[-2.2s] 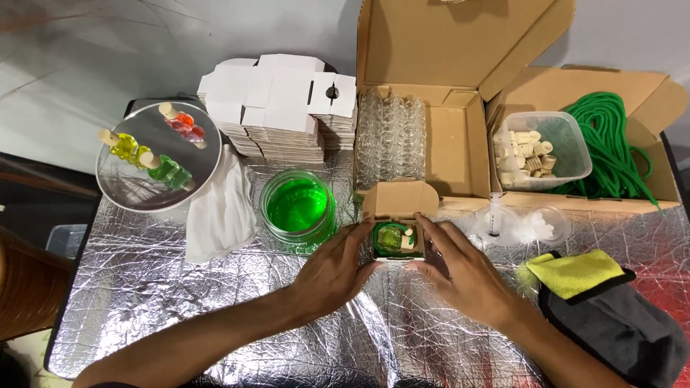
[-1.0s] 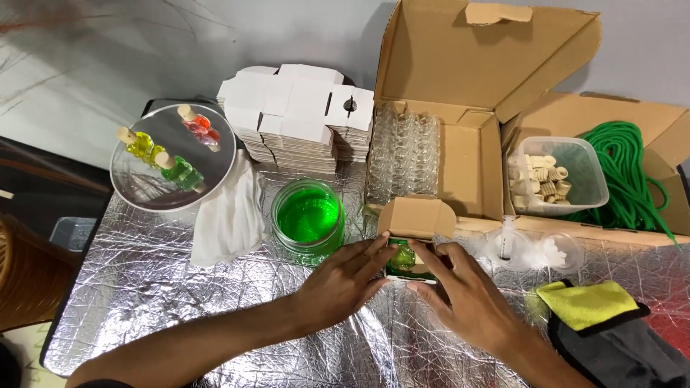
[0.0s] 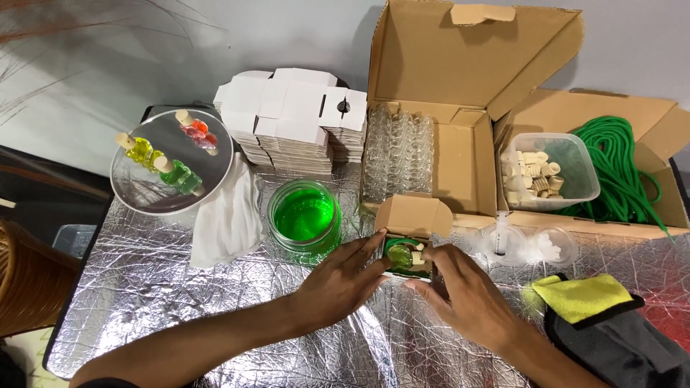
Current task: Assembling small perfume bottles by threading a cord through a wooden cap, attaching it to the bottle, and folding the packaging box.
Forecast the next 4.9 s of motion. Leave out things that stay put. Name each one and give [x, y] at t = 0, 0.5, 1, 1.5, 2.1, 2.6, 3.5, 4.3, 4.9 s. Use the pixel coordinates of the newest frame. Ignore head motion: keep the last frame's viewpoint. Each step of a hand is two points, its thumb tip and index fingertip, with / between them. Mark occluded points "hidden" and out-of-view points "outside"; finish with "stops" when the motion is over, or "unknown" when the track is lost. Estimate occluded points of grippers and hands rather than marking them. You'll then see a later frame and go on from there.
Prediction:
right hand: [414, 287]/[421, 254] [413, 290]/[425, 260] [422, 289]/[420, 271] [420, 289]/[417, 273] [417, 289]/[424, 277] [419, 286]/[410, 271] [428, 272]/[426, 265] [421, 273]/[419, 250] [423, 274]/[418, 255]

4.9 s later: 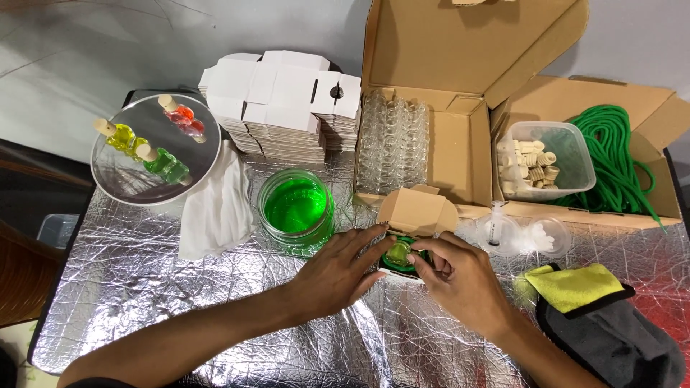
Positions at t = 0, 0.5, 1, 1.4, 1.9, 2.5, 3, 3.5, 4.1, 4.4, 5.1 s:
small white cardboard box: [408, 246] [405, 242] [406, 243] [407, 251] [409, 258] [409, 255] [406, 255] [402, 249] [401, 247] [402, 247] [391, 281]
left hand: [385, 277]/[392, 240] [383, 276]/[380, 234] [383, 276]/[375, 229] [382, 279]/[376, 220] [383, 279]/[383, 225] [381, 278]/[390, 241] [383, 278]/[394, 250] [375, 276]/[393, 253] [375, 280]/[392, 260] [379, 279]/[391, 261] [384, 314]/[386, 252]
right hand: [417, 265]/[413, 245] [428, 249]/[440, 253] [446, 241]/[451, 216] [445, 244]/[449, 208] [442, 269]/[440, 257] [437, 279]/[428, 255] [423, 282]/[406, 242] [422, 279]/[410, 240] [411, 287]/[402, 241] [415, 300]/[403, 244] [421, 277]/[398, 247]

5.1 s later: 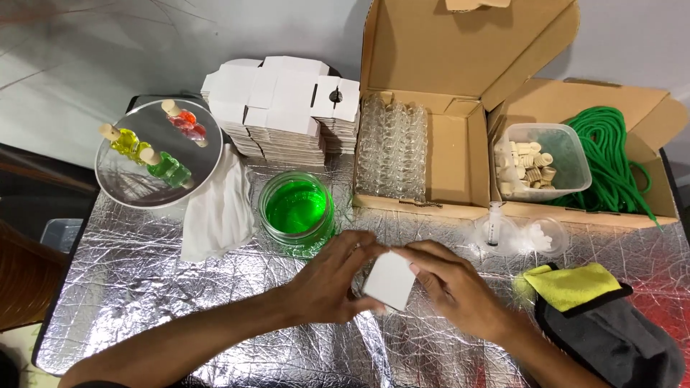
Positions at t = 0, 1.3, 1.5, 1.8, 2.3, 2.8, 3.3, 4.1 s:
small white cardboard box: [389, 280] [396, 275] [399, 267] stops
left hand: [382, 313]/[384, 252] [378, 288]/[387, 242] [364, 280]/[387, 269] [390, 301]/[390, 260] [384, 289]/[392, 272] [375, 266]/[384, 240] [383, 285]/[373, 251] [380, 283]/[377, 240]
right hand: [419, 276]/[396, 247] [417, 279]/[418, 244] [420, 287]/[416, 259] [406, 298]/[407, 265] [409, 295]/[401, 271] [424, 275]/[407, 236] [406, 303]/[403, 247] [413, 277]/[402, 245]

